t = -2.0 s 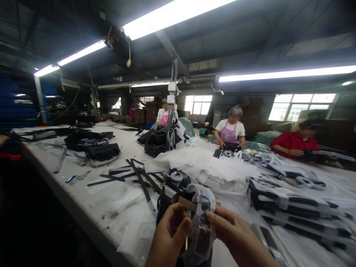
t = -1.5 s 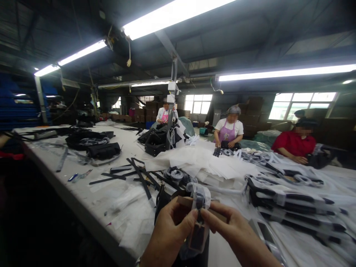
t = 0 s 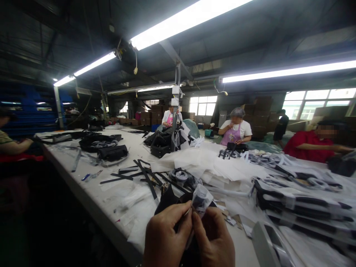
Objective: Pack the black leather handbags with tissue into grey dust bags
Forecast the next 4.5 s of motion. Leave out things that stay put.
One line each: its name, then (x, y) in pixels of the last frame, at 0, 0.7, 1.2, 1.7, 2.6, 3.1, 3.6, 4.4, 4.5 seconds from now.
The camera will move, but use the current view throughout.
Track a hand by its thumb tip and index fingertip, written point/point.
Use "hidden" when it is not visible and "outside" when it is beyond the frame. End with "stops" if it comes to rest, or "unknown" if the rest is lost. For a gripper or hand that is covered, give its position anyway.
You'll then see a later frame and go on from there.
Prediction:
black leather handbag: (189, 239) (216, 235) (213, 243) (211, 235) (211, 232) (204, 240) (203, 241) (213, 239) (214, 238)
small paper strip: (194, 210) (197, 211) (199, 212) (195, 211) (194, 210) (206, 217) stops
left hand: (190, 212)/(195, 204) (201, 234)/(193, 198) (205, 218)/(203, 210) (200, 210)/(194, 203) (200, 209)/(194, 201) (207, 222)/(204, 211) (206, 228)/(206, 218) (208, 219)/(205, 216) (209, 219)/(206, 215)
right hand: (193, 213)/(198, 214) (196, 214)/(196, 216) (204, 217)/(198, 207) outside outside (214, 229)/(213, 243) (207, 223)/(207, 234) (227, 235)/(221, 227) (221, 236)/(216, 223)

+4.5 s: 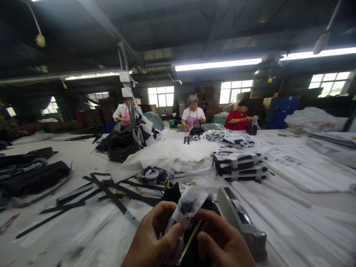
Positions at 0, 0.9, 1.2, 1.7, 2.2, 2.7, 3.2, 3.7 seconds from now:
black leather handbag: (192, 237) (194, 240) (194, 240) (195, 241) (194, 240) (193, 241) (193, 245) (186, 256)
small paper strip: (181, 218) (182, 220) (182, 220) (185, 223) (182, 219) (181, 221) (179, 218) (153, 232)
left hand: (184, 223)/(181, 216) (184, 224)/(181, 216) (185, 225)/(182, 216) (189, 230)/(185, 221) (186, 224)/(182, 219) (182, 226)/(181, 220) (179, 221)/(177, 212) (144, 229)/(147, 210)
right hand: (198, 232)/(192, 216) (197, 225)/(195, 226) (201, 229)/(199, 236) (194, 230)/(195, 226) (190, 224)/(190, 220) (188, 223)/(193, 224) (185, 228)/(175, 221) (208, 214)/(204, 198)

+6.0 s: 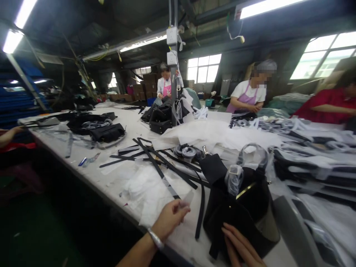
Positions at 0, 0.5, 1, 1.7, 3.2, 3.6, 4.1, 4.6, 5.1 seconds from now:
clear plastic sleeve: (185, 202) (218, 238) (198, 259) outside outside outside (215, 263) (218, 236) (221, 237)
left hand: (188, 205)/(188, 208) (227, 250)/(222, 251) (204, 246)/(206, 250) (189, 243)/(197, 246) outside outside (217, 231)/(215, 235) (217, 206)/(215, 211) (224, 212)/(219, 215)
right hand: (231, 249)/(225, 233) (231, 251)/(226, 236) (227, 247)/(221, 245) (228, 248)/(222, 249) (225, 244)/(220, 239) (223, 246)/(218, 239) (234, 236)/(223, 224) (230, 227)/(222, 222) (241, 221)/(243, 216)

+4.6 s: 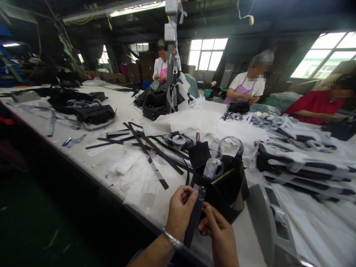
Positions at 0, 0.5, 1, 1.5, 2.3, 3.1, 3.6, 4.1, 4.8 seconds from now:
black leather handbag: (218, 191) (218, 194) (223, 205) (221, 204) (221, 207) (223, 207) (225, 209) stops
clear plastic sleeve: (194, 215) (197, 216) (196, 230) (196, 229) (193, 229) (202, 227) (202, 225) (192, 238) (202, 227)
left hand: (197, 190)/(195, 194) (203, 195)/(198, 198) (203, 215)/(199, 215) (203, 219)/(203, 218) (195, 228)/(199, 224) (191, 230)/(204, 225) (196, 235)/(205, 228) (176, 256)/(185, 248) (207, 232)/(204, 227)
right hand: (206, 208)/(200, 204) (216, 204)/(219, 199) (221, 232)/(222, 225) (213, 219)/(201, 207) (210, 219)/(208, 220) (216, 220)/(209, 219) (211, 227)/(205, 217) (214, 227)/(211, 226) (291, 228)/(280, 216)

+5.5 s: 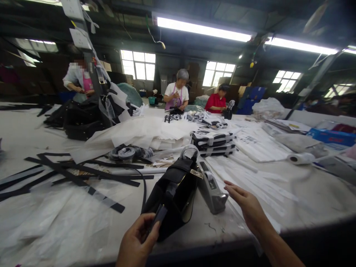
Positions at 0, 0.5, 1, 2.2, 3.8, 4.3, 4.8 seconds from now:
clear plastic sleeve: (158, 220) (157, 218) (157, 222) (154, 226) (157, 224) (155, 226) (158, 217)
left hand: (162, 222)/(159, 219) (160, 220)/(158, 219) (159, 223)/(159, 219) (155, 227)/(155, 213) (156, 228)/(152, 212) (156, 229)/(158, 233) (160, 217)/(162, 220)
right hand: (226, 187)/(222, 188) (226, 205)/(224, 207) unknown

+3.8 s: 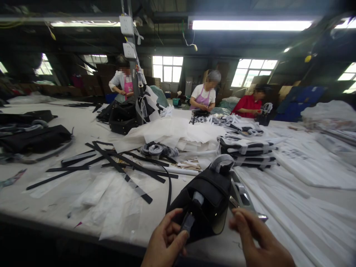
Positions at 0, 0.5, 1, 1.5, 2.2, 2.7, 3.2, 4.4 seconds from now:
black leather handbag: (202, 200) (204, 199) (203, 199) (202, 199) (202, 199) (203, 199) (202, 199) (196, 197)
clear plastic sleeve: (187, 225) (186, 227) (188, 218) (186, 218) (187, 218) (186, 217) (185, 221) (179, 226)
left hand: (188, 229)/(181, 211) (189, 231)/(187, 234) (191, 219)/(191, 223) (191, 217)/(189, 222) (190, 218)/(184, 216) (190, 218)/(184, 217) (188, 220)/(186, 219) (185, 223)/(187, 212)
right hand: (234, 209)/(236, 201) (225, 202)/(240, 188) (227, 205)/(237, 187) (250, 199)/(249, 193) (276, 211)/(269, 210) (267, 229)/(264, 231) (201, 229)/(199, 232) (186, 212)/(189, 228)

